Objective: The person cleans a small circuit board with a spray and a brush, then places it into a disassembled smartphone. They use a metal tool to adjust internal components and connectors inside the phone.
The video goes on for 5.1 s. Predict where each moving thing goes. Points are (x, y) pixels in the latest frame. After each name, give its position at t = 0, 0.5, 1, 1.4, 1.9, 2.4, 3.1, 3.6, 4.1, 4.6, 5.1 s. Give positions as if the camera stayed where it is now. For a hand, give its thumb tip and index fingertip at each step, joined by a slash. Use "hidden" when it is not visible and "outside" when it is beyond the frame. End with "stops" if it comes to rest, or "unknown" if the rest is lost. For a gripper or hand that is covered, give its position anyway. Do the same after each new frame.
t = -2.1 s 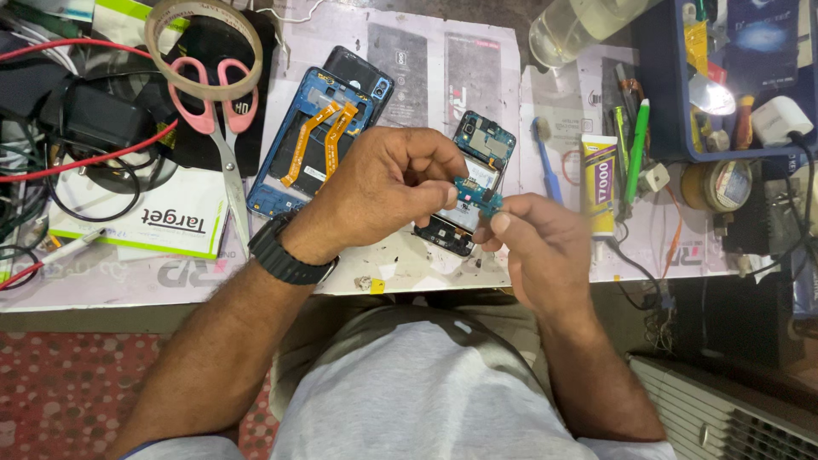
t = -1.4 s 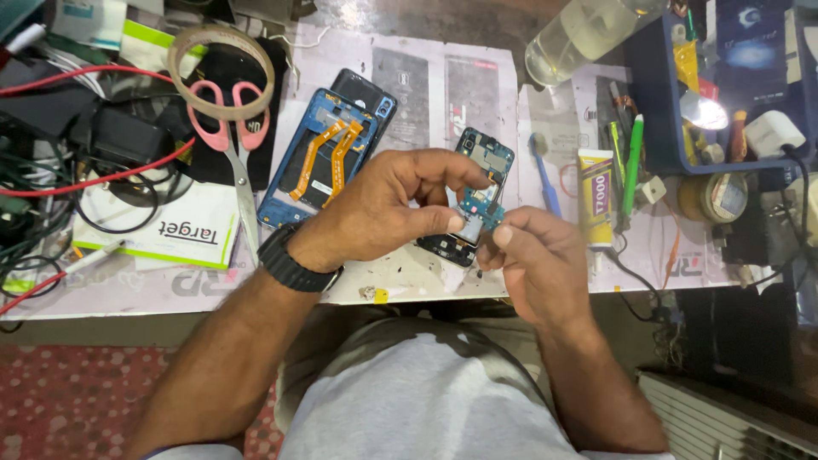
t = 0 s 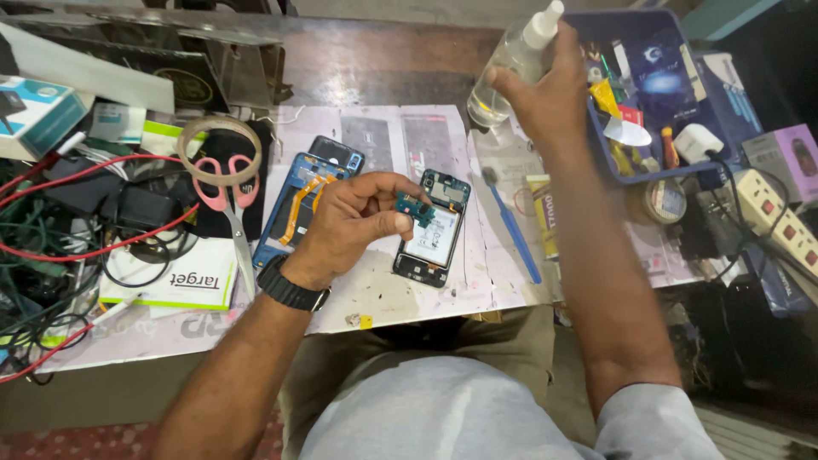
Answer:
small teal circuit board: (414, 210) (414, 206) (414, 215) (412, 228) (408, 247) (411, 236) (411, 234) (414, 237) stops
clear spray bottle: (511, 70) (523, 66) (552, 281) (497, 291) (476, 298) (463, 304) (450, 265) (449, 258) (462, 262) (516, 270) (526, 286)
left hand: (409, 221)/(420, 195) (409, 221)/(417, 189) (410, 228)/(423, 200) (403, 244)/(415, 213) (398, 263)/(408, 229) (401, 252)/(415, 219) (406, 251)/(420, 221) (409, 252)/(422, 219) (409, 253)/(419, 221) (410, 253)/(416, 223) (415, 250)/(424, 225)
right hand: (485, 74)/(542, 17) (502, 51)/(556, 4) (599, 276)/(554, 150) (529, 313)/(526, 184) (489, 337)/(495, 240) (474, 326)/(481, 206) (434, 282)/(453, 220) (435, 276)/(453, 211) (439, 275)/(470, 201) (515, 290)/(586, 236) (512, 303)/(519, 236)

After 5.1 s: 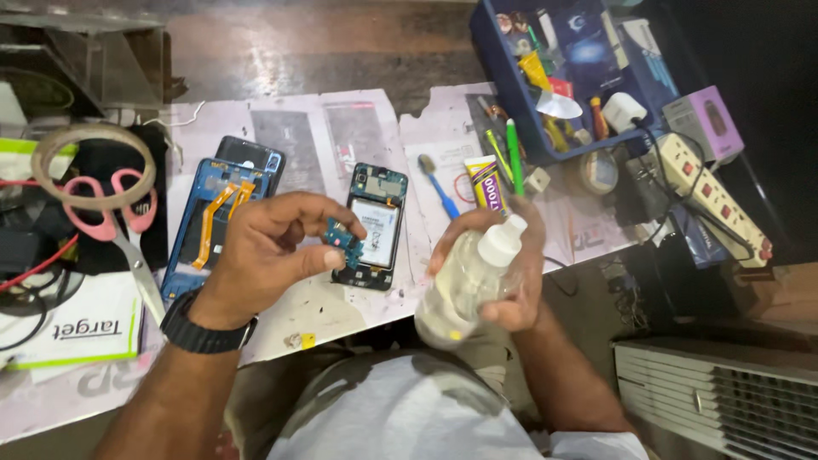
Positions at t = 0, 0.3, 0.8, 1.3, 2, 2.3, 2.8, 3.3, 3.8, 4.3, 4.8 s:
small teal circuit board: (344, 241) (347, 239) (342, 238) (346, 248) (328, 240) (330, 229) (347, 228) (341, 229) (349, 227) (357, 225) (359, 227)
clear spray bottle: (468, 284) (488, 311) (411, 292) (413, 289) (477, 168) (409, 59) (396, 70) stops
blue toothbrush: (445, 201) (445, 201) (445, 201) (445, 201) (445, 201) (445, 201) (437, 194) (441, 200) (402, 255) (393, 247) (398, 242)
left hand: (340, 260)/(349, 227) (345, 261)/(352, 227) (341, 258)/(347, 222) (340, 268)/(353, 227) (318, 263)/(333, 220) (324, 249)/(332, 210) (342, 247)/(352, 212) (332, 244)/(344, 207) (347, 244)/(355, 206) stops
right hand: (457, 299)/(457, 225) (543, 314)/(456, 265) (398, 316)/(410, 241) (396, 315)/(412, 234) (461, 166)/(531, 95) (407, 67)/outside (436, 219)/(448, 207) (447, 212)/(448, 203) (425, 263)/(409, 242) (411, 257)/(397, 237) (415, 257)/(400, 237)

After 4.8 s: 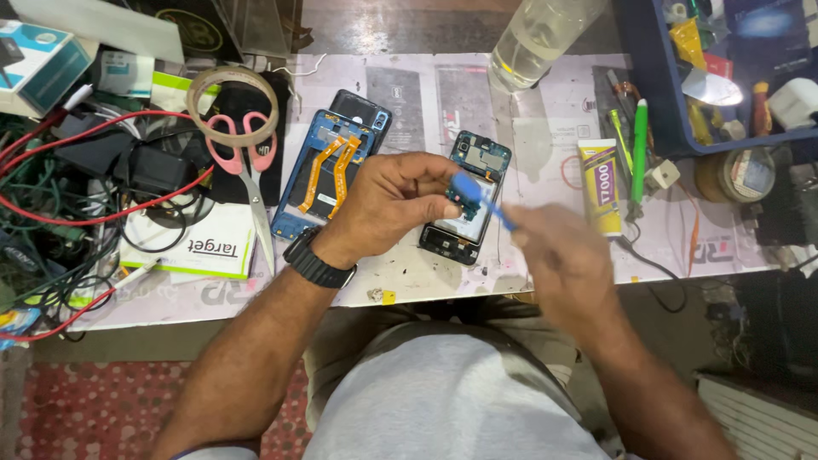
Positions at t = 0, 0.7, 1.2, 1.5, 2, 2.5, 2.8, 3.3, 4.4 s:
blue toothbrush: (504, 218) (517, 218) (519, 230) (520, 229) (516, 236) (521, 227) (517, 235) (503, 234) (524, 200)
right hand: (514, 238)/(504, 214) (525, 243)/(515, 216) (533, 250)/(522, 223) (536, 253)/(529, 225) (524, 250)/(515, 226) (533, 249)/(525, 222) (528, 259)/(518, 234) (521, 242)/(511, 218) (476, 217)/(489, 186)

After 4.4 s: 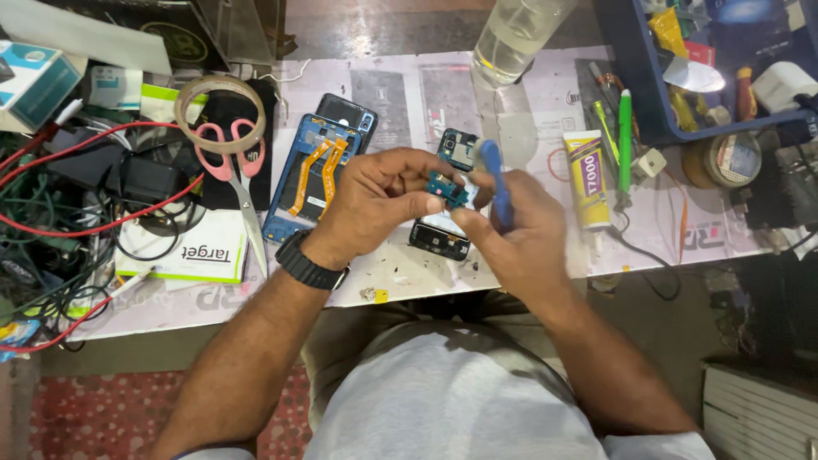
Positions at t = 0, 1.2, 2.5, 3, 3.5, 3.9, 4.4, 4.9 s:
small teal circuit board: (447, 190) (435, 180) (434, 180) (430, 182) (435, 184) stops
blue toothbrush: (501, 192) (472, 229) (473, 225) (480, 218) (480, 225) (477, 222) (480, 215) (495, 213)
left hand: (437, 204)/(448, 172) (428, 190)/(422, 180) stops
right hand: (463, 214)/(475, 182) (483, 240)/(483, 215) (481, 236)/(486, 213) (484, 236)/(488, 213) (491, 233)/(491, 211) (489, 235)/(488, 213) (491, 236)/(493, 214) (505, 232)/(504, 208)

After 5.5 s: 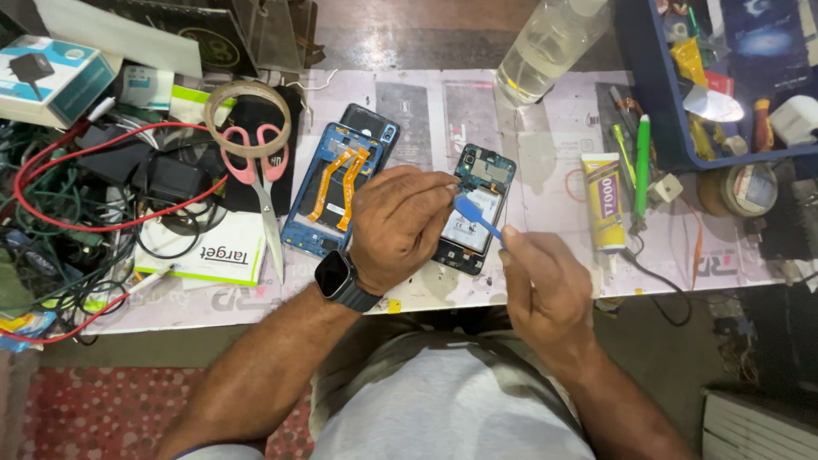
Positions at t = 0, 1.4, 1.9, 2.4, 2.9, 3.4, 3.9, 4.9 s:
blue toothbrush: (500, 235) (508, 219) (517, 217) (511, 225) (504, 230) (503, 223) (509, 221) (517, 217)
right hand: (507, 247)/(510, 225) (524, 233)/(519, 215) (531, 232)/(526, 213) (522, 238)/(517, 221) (522, 238)/(519, 220) (520, 239)/(517, 219) (520, 240)/(514, 221) (533, 233)/(531, 214)

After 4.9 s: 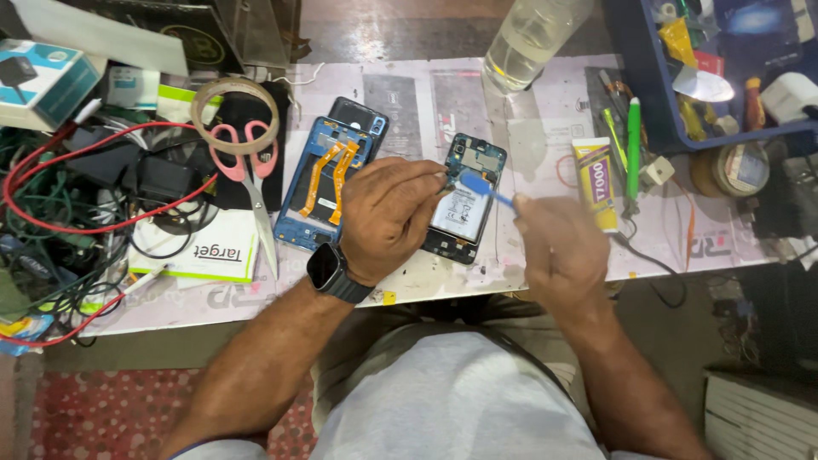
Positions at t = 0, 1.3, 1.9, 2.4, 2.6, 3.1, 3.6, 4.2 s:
small teal circuit board: (449, 179) (449, 181) (470, 206) (459, 222) (454, 206) (467, 217) stops
blue toothbrush: (510, 204) (517, 201) (545, 153) (540, 155) (548, 191) (519, 225) (525, 222) (527, 226)
left hand: (443, 188)/(440, 181) (443, 189)/(437, 183) (466, 240)/(473, 168) (442, 255)/(476, 196) (433, 240)/(463, 174) (456, 249)/(487, 185) (454, 249)/(484, 188) (455, 252)/(483, 194)
right hand: (527, 220)/(523, 201) (527, 215)/(528, 198) (497, 192)/(506, 166) (490, 206)/(503, 166) (536, 215)/(547, 172) (535, 241)/(527, 210) (549, 235)/(536, 211) (553, 237)/(540, 213)

